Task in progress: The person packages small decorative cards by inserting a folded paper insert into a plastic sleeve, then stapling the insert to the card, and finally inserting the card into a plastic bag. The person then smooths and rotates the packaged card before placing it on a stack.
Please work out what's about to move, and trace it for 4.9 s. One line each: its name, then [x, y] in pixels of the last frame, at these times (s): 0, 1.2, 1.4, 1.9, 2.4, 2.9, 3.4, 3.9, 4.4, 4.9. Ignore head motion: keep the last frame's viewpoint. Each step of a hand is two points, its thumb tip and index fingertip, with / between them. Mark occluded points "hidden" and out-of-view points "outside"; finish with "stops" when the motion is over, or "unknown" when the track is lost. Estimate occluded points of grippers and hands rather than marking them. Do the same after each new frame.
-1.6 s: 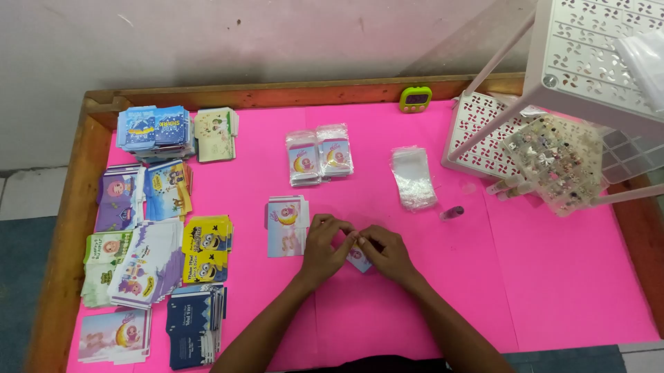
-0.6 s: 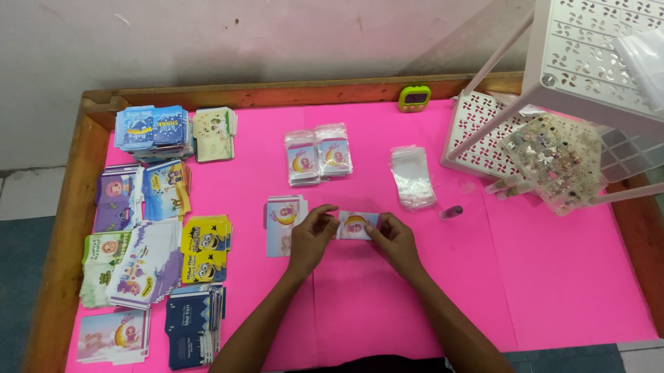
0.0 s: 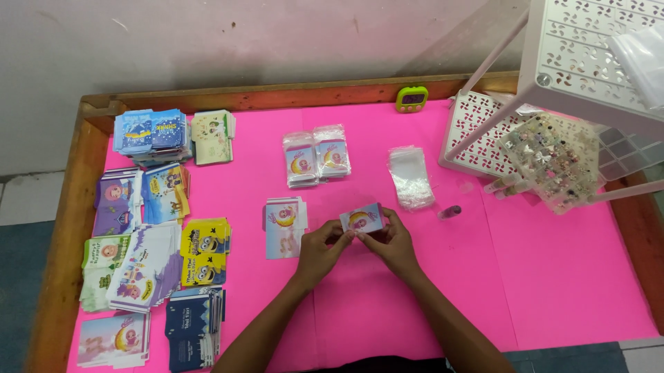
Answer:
folded card with moon picture: [361, 220] [361, 248] [359, 243] [355, 262] [351, 244] [358, 263] [338, 233] [357, 225] [358, 232] [357, 234]
left hand: [355, 233]/[351, 229] [352, 235]/[349, 232] [346, 232]/[345, 230] [355, 240]/[354, 241] [341, 225]/[341, 227] [353, 237]/[350, 239] [323, 215]/[323, 215] [351, 233]/[347, 220] [347, 243]/[355, 231] [351, 239]/[354, 228]
right hand: [360, 238]/[372, 212] [366, 235]/[361, 234] [365, 236]/[362, 235] [361, 241]/[358, 248] [361, 238]/[359, 242] [359, 244]/[360, 249] [381, 227]/[376, 232] [397, 206]/[403, 190] [380, 211]/[399, 194] [382, 211]/[401, 191]

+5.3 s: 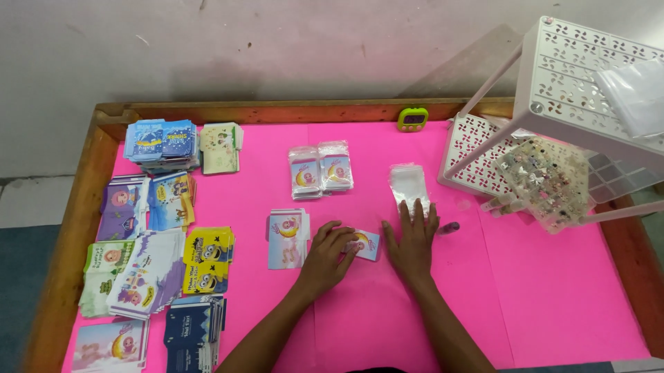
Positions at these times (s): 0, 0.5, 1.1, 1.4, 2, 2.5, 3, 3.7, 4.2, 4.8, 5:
folded card with moon picture: [361, 245] [360, 245] [357, 241] [356, 241] [359, 240] [358, 244] [355, 247] [350, 239] [354, 233] [341, 223] [346, 228]
clear plastic sleeve: hidden hidden [339, 224] [339, 221] [339, 222] [339, 227] [354, 243] [360, 242] [362, 238] [349, 222] [353, 220]
left hand: [357, 248]/[357, 238] [351, 244]/[353, 235] [329, 225]/[334, 222] [330, 226]/[331, 226] [327, 227]/[331, 226] [335, 232]/[337, 228] [345, 243]/[346, 236] [352, 245]/[348, 238] [347, 241]/[342, 235] [331, 232]/[327, 227] [346, 243]/[338, 234]
right hand: [383, 223]/[403, 203] [386, 224]/[403, 202] [367, 240]/[366, 226] [354, 247]/[363, 228] [367, 241]/[374, 233] [366, 244]/[373, 236] [364, 247]/[369, 237] [369, 251]/[368, 238] [370, 246]/[371, 238] [385, 237]/[376, 233] [362, 251]/[362, 238]

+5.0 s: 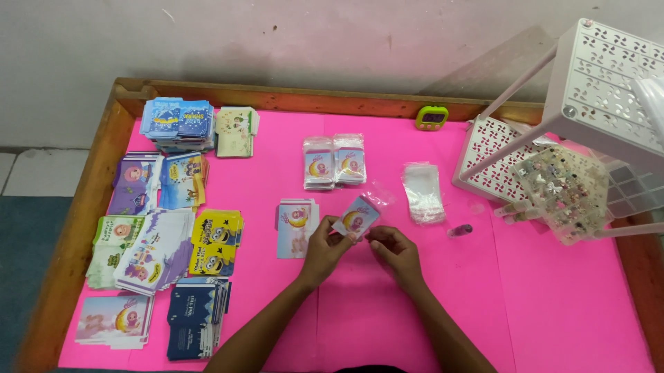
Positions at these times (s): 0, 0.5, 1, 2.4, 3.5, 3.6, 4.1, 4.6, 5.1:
folded card with moon picture: [357, 220] [362, 169] [351, 165] stops
clear plastic sleeve: [364, 212] [364, 163] [351, 159] stops
moon picture card with white back: [296, 230] [296, 230] [294, 227] [360, 232] stops
purple glue stick: [460, 231] [460, 231] [460, 231] [449, 227] [392, 243] [387, 234] [382, 265] [377, 269] [381, 229]
left hand: [355, 235]/[348, 225] [319, 205]/[313, 202] [301, 226]/[293, 198] [357, 259]/[361, 236] [359, 252]/[363, 232] stops
right hand: [370, 244]/[371, 232] [377, 179]/[379, 176] [368, 204]/[373, 195] [437, 226]/[447, 218] [383, 240]/[391, 236] [378, 231]/[384, 228] [377, 263]/[382, 260] [368, 269]/[375, 264] [372, 227]/[378, 224]

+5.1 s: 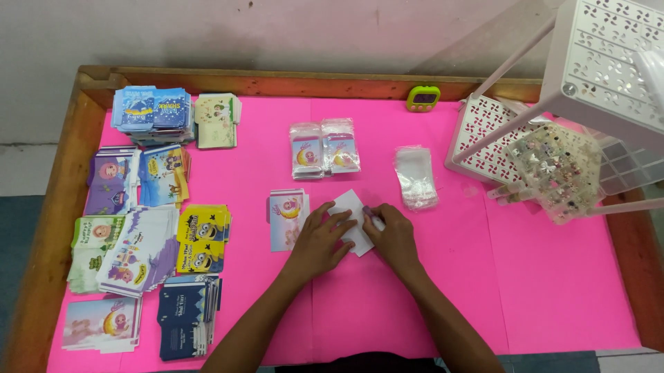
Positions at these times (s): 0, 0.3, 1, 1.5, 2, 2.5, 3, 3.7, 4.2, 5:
purple glue stick: [375, 219] [385, 236] [372, 261] [377, 220] [376, 217] [369, 266] [377, 259] [413, 209] [465, 212] [459, 209]
left hand: [352, 243]/[356, 223] [352, 243]/[355, 223] [352, 243]/[356, 224] [352, 244]/[356, 223] [352, 243]/[356, 223] [353, 242]/[356, 223] [352, 243]/[355, 224] [349, 246]/[358, 229] [362, 267]/[359, 231] [353, 251]/[358, 233]
right hand: [366, 217]/[372, 213] [377, 236]/[385, 232] [362, 260]/[368, 255] [365, 219]/[374, 214] [365, 216]/[375, 213] [360, 264]/[366, 259] [369, 258]/[374, 251] [406, 210]/[410, 195] [450, 212]/[472, 204] [370, 252]/[379, 249]

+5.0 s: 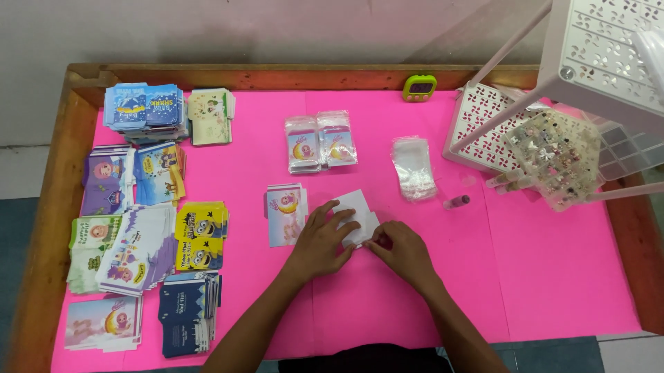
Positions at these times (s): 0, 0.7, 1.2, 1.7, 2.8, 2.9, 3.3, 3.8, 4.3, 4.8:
moon picture card with white back: [351, 220] [351, 218] [352, 219] [351, 217] [360, 240] stops
left hand: [352, 245]/[356, 227] [355, 248]/[357, 226] [351, 247]/[356, 228] [348, 245]/[356, 225] [359, 235]/[360, 217] stops
right hand: [369, 245]/[377, 242] [369, 247]/[375, 247] [388, 238]/[396, 237] [369, 246]/[376, 247] [376, 236]/[374, 213] [376, 235]/[373, 216] [383, 233]/[372, 224] [361, 219]/[374, 225] [378, 219]/[388, 224] [380, 216]/[384, 215]

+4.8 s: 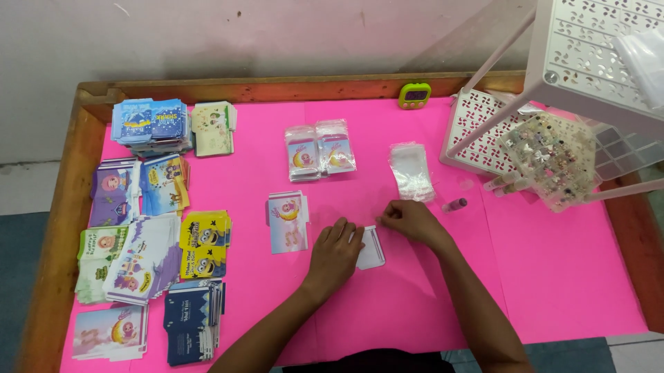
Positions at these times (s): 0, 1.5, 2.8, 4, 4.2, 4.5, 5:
moon picture card with white back: [359, 248] [360, 261] [360, 243] [360, 207] [364, 211] stops
left hand: [363, 241]/[362, 228] [358, 232]/[357, 232] [349, 225]/[347, 227] [348, 219]/[342, 207] [353, 228]/[346, 209] [347, 226]/[351, 213] [350, 223]/[347, 217]
right hand: [381, 222]/[386, 222] [362, 225]/[361, 228] [369, 220]/[366, 219] [370, 222]/[373, 217] [371, 221]/[374, 216] [369, 216]/[383, 196] [366, 220]/[380, 193]

